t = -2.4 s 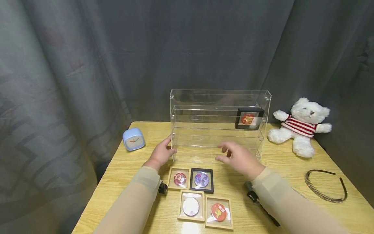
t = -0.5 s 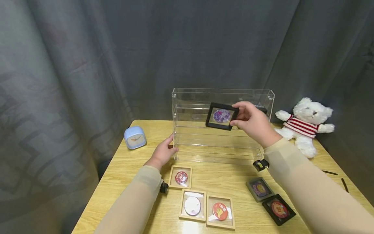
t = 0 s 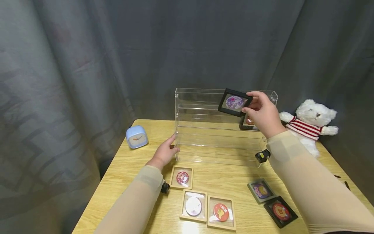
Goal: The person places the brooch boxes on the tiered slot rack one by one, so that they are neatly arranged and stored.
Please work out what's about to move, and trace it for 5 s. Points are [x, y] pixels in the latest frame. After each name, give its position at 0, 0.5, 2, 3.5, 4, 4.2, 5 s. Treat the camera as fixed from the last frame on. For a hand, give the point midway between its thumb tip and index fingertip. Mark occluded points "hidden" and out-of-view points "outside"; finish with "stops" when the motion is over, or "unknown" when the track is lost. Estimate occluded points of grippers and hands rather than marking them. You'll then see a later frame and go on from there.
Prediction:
black box with purple brooch: [234, 103] [233, 109] [231, 116] [224, 117] stops
wooden box with dark red brooch: [182, 178] [182, 178] [182, 178] [182, 178] [182, 178] [183, 177] [196, 157]
right hand: [248, 100] [246, 104] [245, 110] [199, 156] [190, 173] [190, 177] [203, 153]

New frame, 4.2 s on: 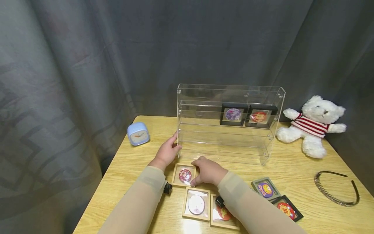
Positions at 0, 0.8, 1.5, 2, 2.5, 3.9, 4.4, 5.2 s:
wooden box with dark red brooch: [185, 175] [199, 155] [212, 100] [213, 104] [212, 111] [210, 114] stops
right hand: [193, 176] [206, 152] [223, 95] [224, 99] [223, 105] [223, 111] [226, 156] [237, 210]

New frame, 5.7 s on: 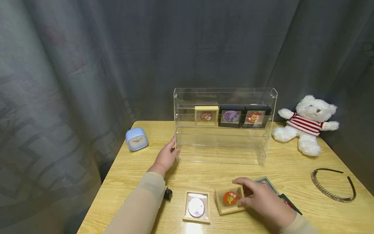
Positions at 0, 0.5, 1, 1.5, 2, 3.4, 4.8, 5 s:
wooden box with orange-red brooch: [230, 199] [243, 153] [253, 125] [256, 129] [254, 134] [252, 137] stops
right hand: [238, 194] [254, 150] [266, 124] [269, 126] [267, 129] [234, 152] [207, 210] [207, 208]

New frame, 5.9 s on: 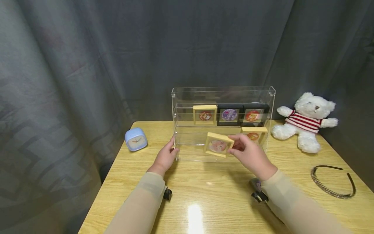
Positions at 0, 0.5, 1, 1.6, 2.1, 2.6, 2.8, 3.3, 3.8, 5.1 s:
wooden box with pale pink brooch: [219, 146] [230, 122] [231, 127] [229, 135] stops
grey-green box with purple and yellow brooch: [257, 185] [257, 185] [257, 185] [257, 185] [257, 185] [257, 185] [257, 185] [262, 186] [262, 183] [255, 145]
right hand: [231, 145] [245, 120] [244, 122] [242, 129] [249, 131] [259, 169] [263, 181] [265, 186] [269, 191] [267, 146]

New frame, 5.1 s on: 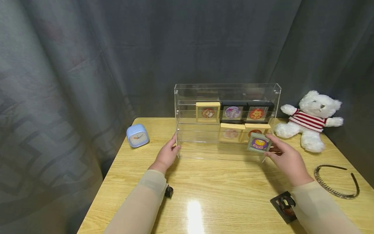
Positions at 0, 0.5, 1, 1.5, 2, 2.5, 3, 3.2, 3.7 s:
grey-green box with purple and yellow brooch: [259, 144] [256, 144] [255, 147] [252, 149] [253, 152] stops
right hand: [270, 145] [266, 145] [266, 146] [263, 149] [263, 151] [264, 151] [286, 179] [293, 194] [295, 205]

